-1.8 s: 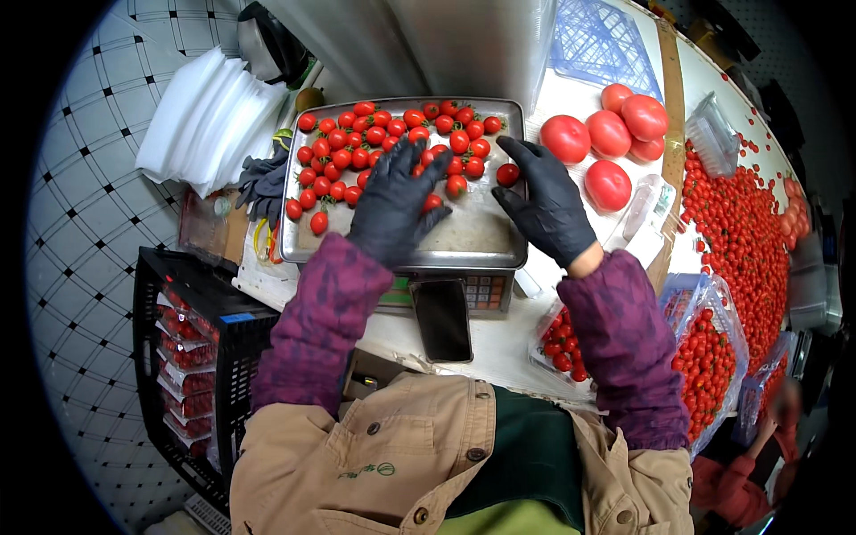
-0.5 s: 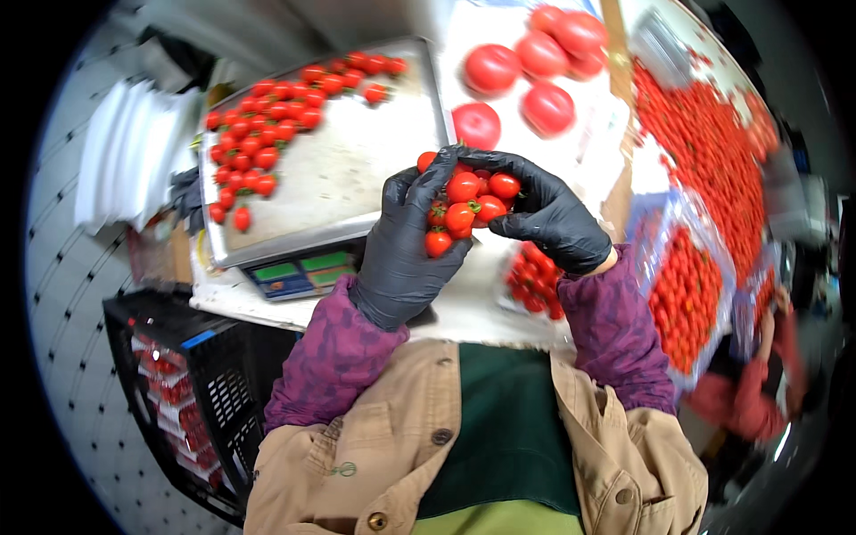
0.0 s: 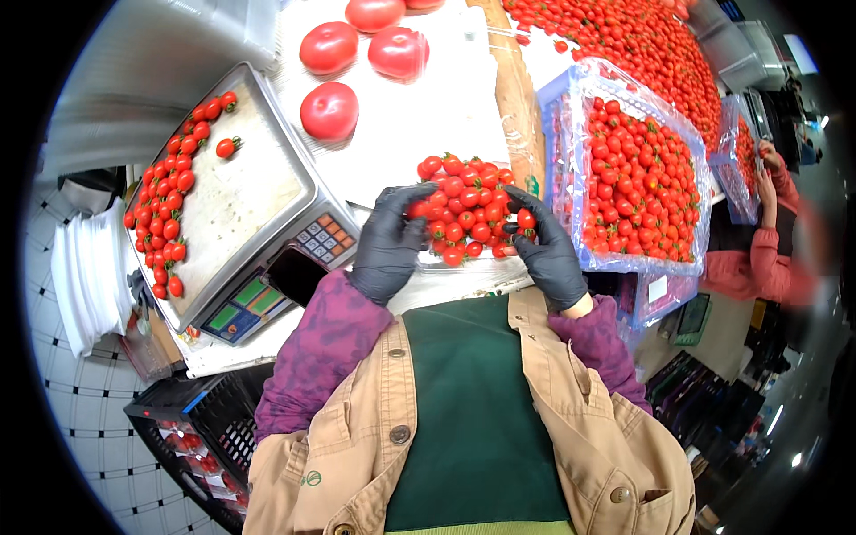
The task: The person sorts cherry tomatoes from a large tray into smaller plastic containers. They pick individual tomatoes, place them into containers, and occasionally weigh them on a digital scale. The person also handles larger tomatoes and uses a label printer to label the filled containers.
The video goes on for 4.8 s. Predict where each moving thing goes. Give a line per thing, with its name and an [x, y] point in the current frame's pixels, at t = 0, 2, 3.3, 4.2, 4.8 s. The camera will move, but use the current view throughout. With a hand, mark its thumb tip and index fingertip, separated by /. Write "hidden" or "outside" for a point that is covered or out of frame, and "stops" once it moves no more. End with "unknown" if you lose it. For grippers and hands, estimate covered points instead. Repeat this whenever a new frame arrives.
handful of cherry tomatoes: hidden hidden [184, 175] [228, 193] [486, 202]
left hand: [425, 219]/[432, 188] [382, 259]/[391, 227] [197, 237]/[164, 225] [255, 207]/[204, 173] [479, 233]/[469, 168]
right hand: [511, 240]/[510, 192] [502, 207]/[502, 195] [223, 156]/[198, 110] [246, 206]/[212, 172] [517, 214]/[497, 172]

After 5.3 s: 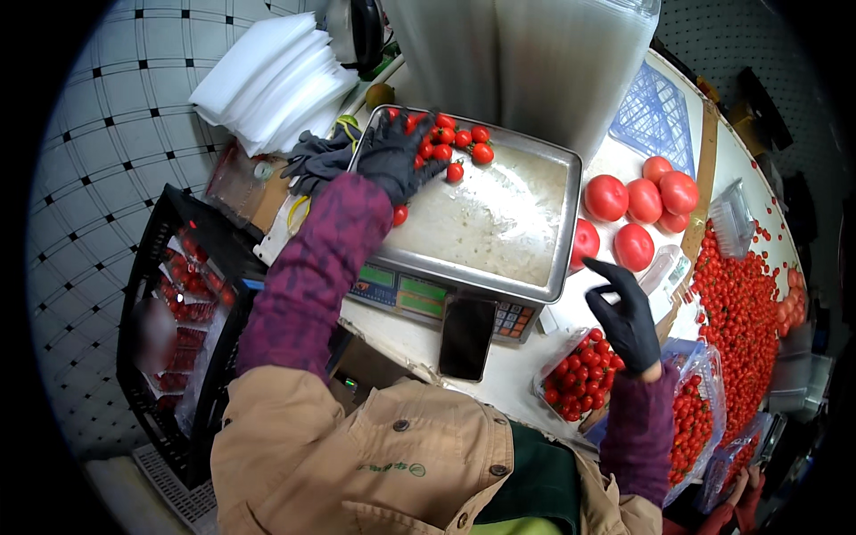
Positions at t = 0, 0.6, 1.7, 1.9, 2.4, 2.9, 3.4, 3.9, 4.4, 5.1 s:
handful of cherry tomatoes: [435, 144] [429, 167] [589, 342] [601, 381] [595, 383] hidden hidden hidden hidden hidden
handful of cherry tomatoes: hidden hidden [453, 135] [453, 135] [453, 135] [453, 135] [453, 135] [453, 135] [427, 135] [452, 155]
left hand: [442, 169]/[435, 117] [408, 235]/[394, 155] [564, 366]/[599, 309] [567, 395]/[609, 359] [533, 369]/[560, 361] [522, 364]/[547, 352] [447, 258]/[454, 202] [434, 206]/[450, 168] [417, 192]/[422, 160] [445, 183]/[455, 120]
right hand: [589, 300]/[591, 262] [471, 224]/[467, 140] [591, 367]/[604, 310] [598, 400]/[618, 362] [599, 414]/[629, 387] [585, 383]/[606, 364] [593, 332]/[601, 308] [508, 176]/[515, 131] [441, 177]/[441, 114] [455, 173]/[460, 120]

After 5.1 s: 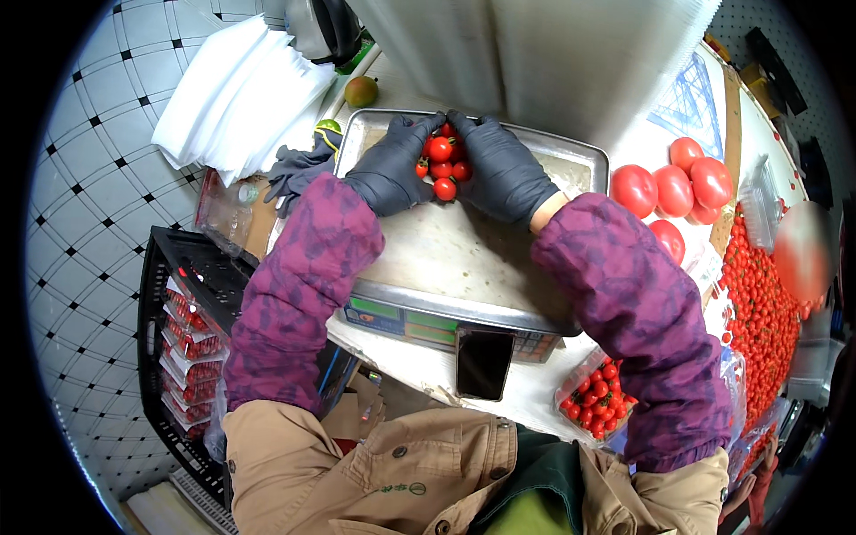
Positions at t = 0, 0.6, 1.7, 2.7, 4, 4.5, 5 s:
clear plastic clamshell container: [598, 397] [598, 397] [598, 397] [610, 392] [597, 398] [428, 239] [456, 253]
handful of cherry tomatoes: [443, 162] [496, 200] [609, 389] [609, 389] hidden hidden hidden
left hand: [439, 196]/[441, 118] [493, 232]/[499, 160] [565, 394]/[606, 391] [574, 418]/[620, 381] [557, 309]/[578, 257] [306, 246]/[310, 225] [497, 400]/[514, 400]
right hand: [449, 184]/[446, 119] [521, 237]/[511, 173] [603, 434]/[631, 414] [606, 430]/[635, 416] [629, 435]/[638, 411] [551, 234]/[551, 210] [607, 271]/[596, 250]

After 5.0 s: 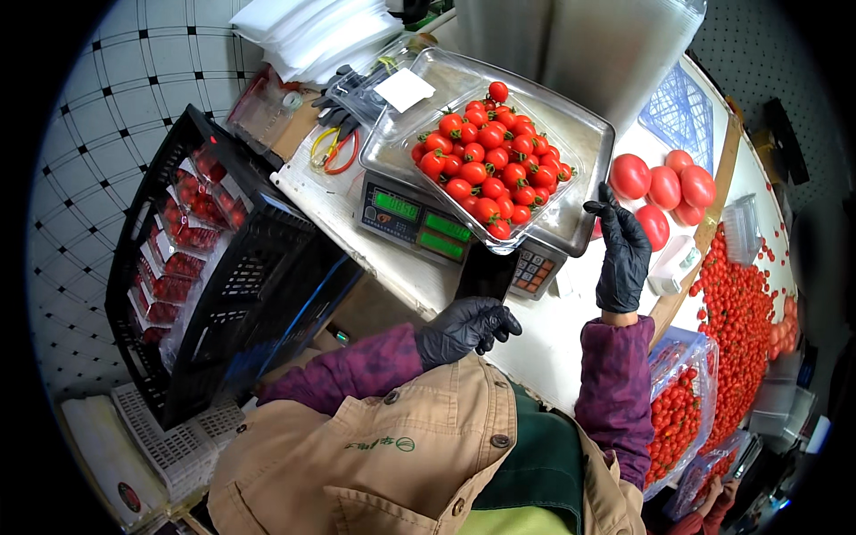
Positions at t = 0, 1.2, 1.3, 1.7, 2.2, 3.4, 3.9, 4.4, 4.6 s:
clear plastic clamshell container: [488, 165] [488, 165] [488, 165] [488, 165] [488, 165] [472, 157] [581, 307] [586, 330] [587, 328]
left hand: [499, 312]/[512, 321] [498, 170]/[523, 145] [491, 200]/[521, 177] [417, 159]/[433, 135] [482, 183]/[499, 162] [358, 101]/[370, 100] [579, 195]/[596, 191] [601, 258]/[639, 290] [551, 311]/[579, 318]
right hand: [611, 210]/[602, 195] [545, 204]/[538, 171] [547, 202]/[542, 169] [545, 211]/[526, 176] [576, 203]/[572, 178] [552, 158]/[552, 153] [605, 366]/[611, 358] [571, 381]/[566, 368] [579, 380]/[558, 366]

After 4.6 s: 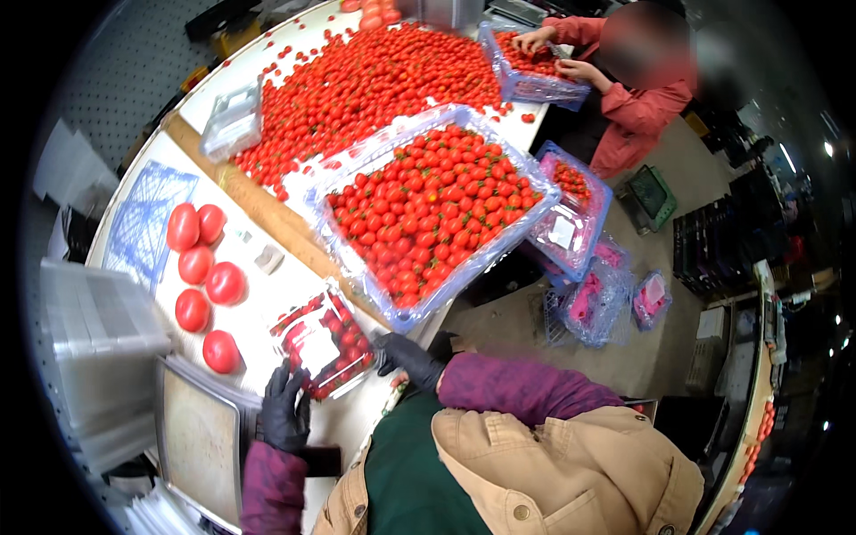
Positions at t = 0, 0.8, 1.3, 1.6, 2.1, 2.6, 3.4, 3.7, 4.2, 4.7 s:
clear plastic clamshell container: [322, 345] [321, 347] [329, 363] [333, 356] [323, 336] [323, 336] [334, 336] [339, 333] [331, 331] [334, 350]
strip of clear tape: hidden hidden hidden hidden hidden [296, 269] [353, 297] [361, 296] [365, 300] [351, 311]
left hand: [305, 399]/[302, 374] [310, 391]/[302, 397] [298, 373]/[296, 383] [336, 388]/[335, 397] [287, 343]/[292, 342] [275, 256]/[290, 252] [305, 296]/[308, 285] [342, 334]/[316, 301] [339, 380]/[336, 331] [323, 379]/[308, 324]
right hand: [380, 336]/[375, 352] [362, 362]/[377, 358] [365, 349]/[376, 343] [382, 358]/[377, 314] [277, 221]/[284, 222] [309, 266]/[312, 268] [428, 378]/[425, 377] [445, 413]/[446, 413] [422, 397]/[424, 400] [368, 341]/[371, 345]

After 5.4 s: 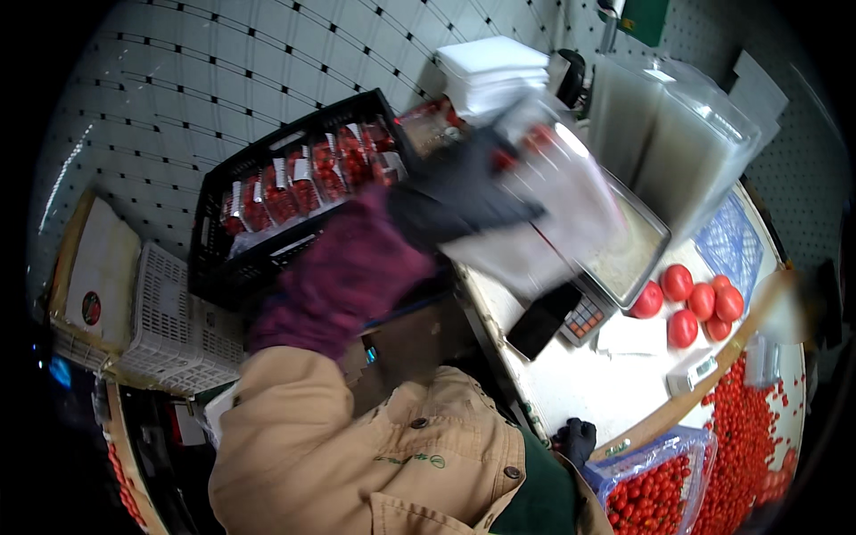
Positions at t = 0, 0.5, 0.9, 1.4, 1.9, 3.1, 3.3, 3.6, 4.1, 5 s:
clear plastic clamshell container: [535, 201] [358, 176] hidden hidden hidden hidden hidden hidden hidden hidden
left hand: [517, 223]/[504, 120] [340, 157]/[319, 138] [450, 129]/[454, 104] [644, 462]/[654, 457] [670, 449]/[672, 454] [672, 514]/[666, 517] outside/[637, 530] outside [650, 507]/[652, 499] [648, 504]/[659, 492]
right hand: [567, 418]/[565, 421] [574, 424]/[571, 430] [559, 400]/[557, 408] [546, 462]/[549, 460] outside outside outside outside [644, 529]/[648, 533] [643, 529]/[647, 527]

